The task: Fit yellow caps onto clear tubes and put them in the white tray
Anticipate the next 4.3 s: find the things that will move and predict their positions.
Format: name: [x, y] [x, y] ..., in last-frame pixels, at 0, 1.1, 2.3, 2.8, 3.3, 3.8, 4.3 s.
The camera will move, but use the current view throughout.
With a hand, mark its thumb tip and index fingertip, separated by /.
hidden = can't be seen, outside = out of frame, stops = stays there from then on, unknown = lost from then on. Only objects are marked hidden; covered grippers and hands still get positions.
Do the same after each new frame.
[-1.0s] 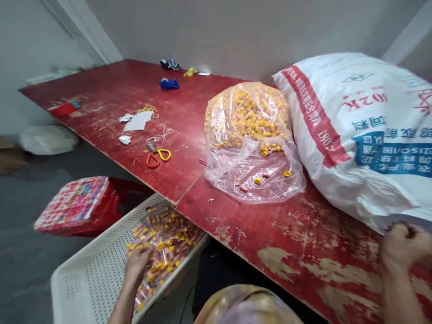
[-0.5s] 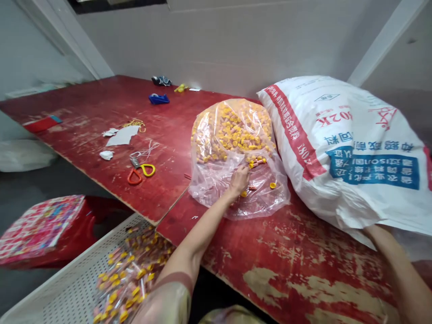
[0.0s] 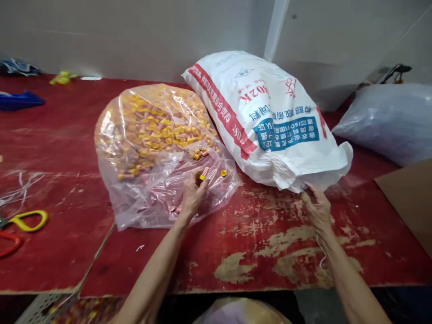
yellow cap with pink applicator: [203, 176] [241, 241] hidden hidden hidden hidden hidden
clear tube: [306, 189] [250, 241] hidden hidden hidden hidden hidden
yellow cap with pink applicator: hidden hidden hidden hidden [205, 166] [231, 219] [233, 231]
clear tube: hidden hidden hidden hidden [280, 203] [247, 221] [241, 236]
left hand: [208, 179]/[207, 172] [230, 227]/[246, 226] [95, 277]/[100, 269] unknown
right hand: [301, 193]/[301, 183] [248, 245]/[245, 238] unknown

